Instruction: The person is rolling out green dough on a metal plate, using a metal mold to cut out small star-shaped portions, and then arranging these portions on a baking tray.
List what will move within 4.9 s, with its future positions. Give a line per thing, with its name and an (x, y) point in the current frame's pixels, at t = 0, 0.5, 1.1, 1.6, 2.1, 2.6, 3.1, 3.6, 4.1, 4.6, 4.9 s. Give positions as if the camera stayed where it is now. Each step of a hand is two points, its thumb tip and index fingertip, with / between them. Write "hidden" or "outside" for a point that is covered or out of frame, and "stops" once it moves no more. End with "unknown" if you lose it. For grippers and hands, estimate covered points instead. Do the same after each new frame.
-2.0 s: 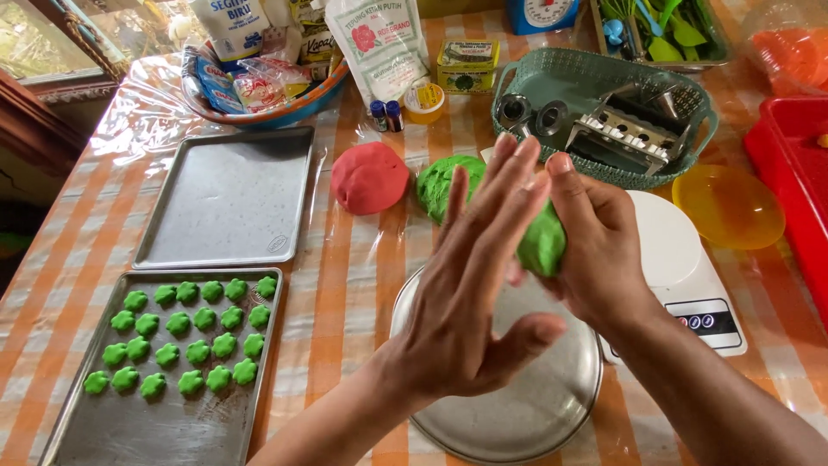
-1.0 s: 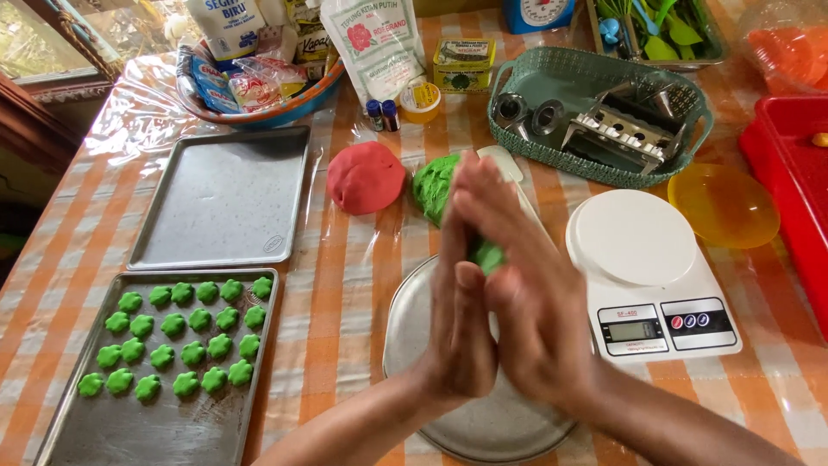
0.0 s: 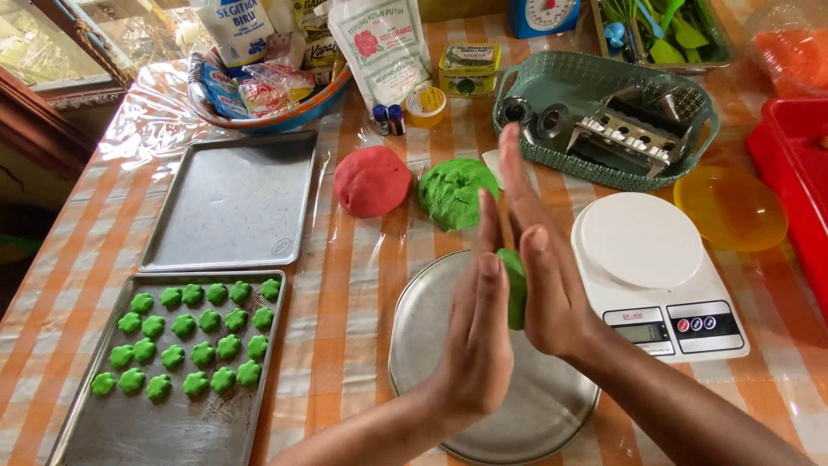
small green dough ball: (514, 287) (503, 300) (468, 322) (486, 304) (532, 290) (513, 303) (489, 328) (475, 331) (501, 333) (478, 304) (488, 296)
left hand: (486, 258)/(492, 199) (477, 253)/(485, 195) (432, 247)/(461, 180) (439, 261)/(456, 184) (496, 272)/(497, 191) (484, 281)/(486, 205) (424, 262)/(432, 170) (424, 280)/(468, 190) (451, 295)/(462, 198) (419, 244)/(448, 185) (429, 219)/(437, 190)
right hand: (529, 250)/(497, 154) (544, 328)/(494, 183) (493, 386)/(450, 249) (522, 333)/(484, 197) (558, 302)/(503, 169) (555, 290)/(523, 152) (522, 370)/(491, 207) (510, 409)/(481, 239) (554, 345)/(507, 175) (470, 339)/(441, 237) (457, 291)/(485, 301)

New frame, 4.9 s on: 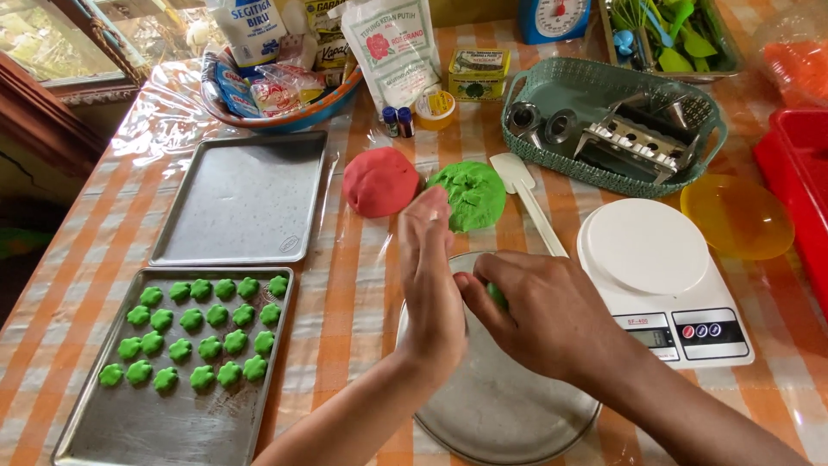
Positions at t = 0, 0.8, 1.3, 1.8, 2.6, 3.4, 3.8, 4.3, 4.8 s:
small green dough ball: (495, 296) (499, 337) (504, 340) (521, 348) (496, 341) stops
metal rolling pin: hidden hidden hidden hidden (758, 93) (498, 317) (504, 335) (497, 351) (497, 336)
left hand: (439, 219)/(447, 191) (514, 271)/(496, 270) (504, 350)/(473, 317) (582, 361)/(553, 337) (550, 263)/(589, 212) (452, 315)/(443, 307) (477, 352)/(442, 325) (469, 368)/(442, 346) (468, 347)/(448, 330)
right hand: (465, 291)/(492, 302) (530, 257)/(553, 222) (777, 172)/(801, 181) outside/(822, 252) (797, 157)/(795, 161) (530, 342)/(546, 330) (543, 357)/(532, 334) (543, 366)/(548, 345) (537, 356)/(531, 327)

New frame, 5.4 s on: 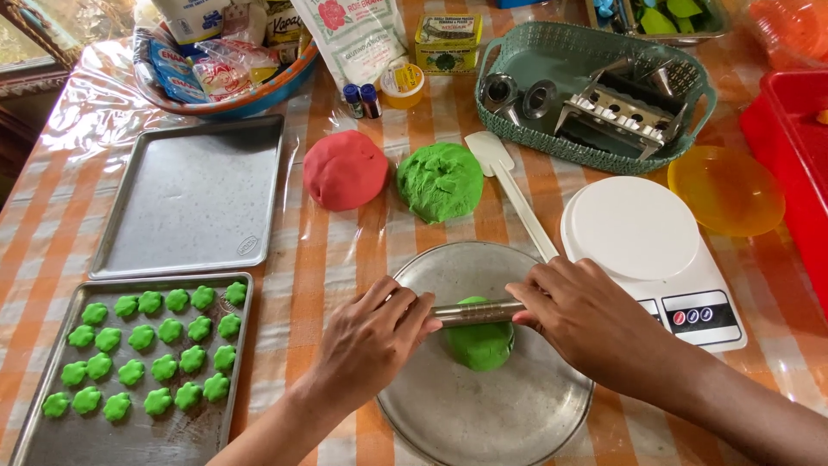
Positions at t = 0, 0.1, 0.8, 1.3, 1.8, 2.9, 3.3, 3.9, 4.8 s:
metal rolling pin: (474, 313) (473, 311) (474, 328) (476, 332) (478, 346) (476, 358) (482, 378) (481, 362) (480, 350)
left hand: (440, 319)/(425, 303) (440, 317)/(426, 296) (444, 340)/(435, 325) (439, 340)/(425, 322) (448, 366)/(424, 346) (453, 377)/(416, 363) (459, 399)/(424, 375) (454, 379)/(426, 359) (446, 362)/(422, 351)
right hand: (520, 317)/(508, 292) (520, 314)/(508, 287) (518, 343)/(515, 317) (529, 339)/(514, 303) (530, 364)/(533, 345) (525, 371)/(522, 349) (531, 398)/(541, 372) (532, 381)/(526, 354) (530, 365)/(536, 347)

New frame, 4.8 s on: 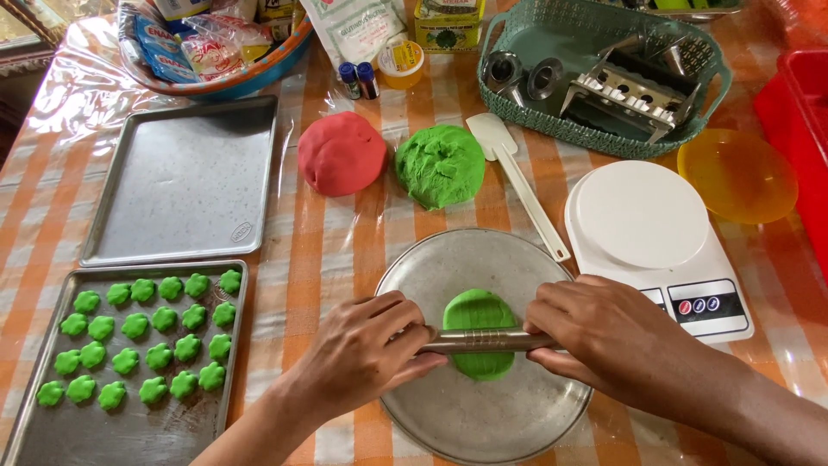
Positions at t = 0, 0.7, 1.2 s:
metal rolling pin: (481, 340) (481, 330) (479, 321)
left hand: (446, 353)/(422, 342) (439, 344)/(415, 332) (441, 353)/(421, 317)
right hand: (532, 356)/(539, 338) (539, 342)/(541, 325) (537, 342)/(527, 304)

